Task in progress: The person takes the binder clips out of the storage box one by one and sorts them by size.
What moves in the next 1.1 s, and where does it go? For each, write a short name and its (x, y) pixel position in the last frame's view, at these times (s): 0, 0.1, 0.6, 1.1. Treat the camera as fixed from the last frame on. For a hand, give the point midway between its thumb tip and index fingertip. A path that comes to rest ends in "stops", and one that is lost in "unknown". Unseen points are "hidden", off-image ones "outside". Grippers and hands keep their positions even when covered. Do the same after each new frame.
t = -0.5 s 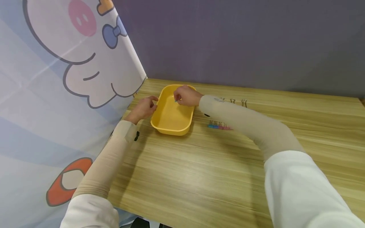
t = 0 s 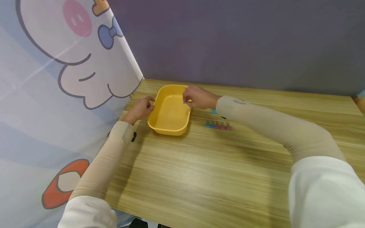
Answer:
small blue binder clip: (186, 102) (189, 103) (214, 114) (239, 124)
right hand: (185, 103) (189, 104) (218, 109) (242, 126)

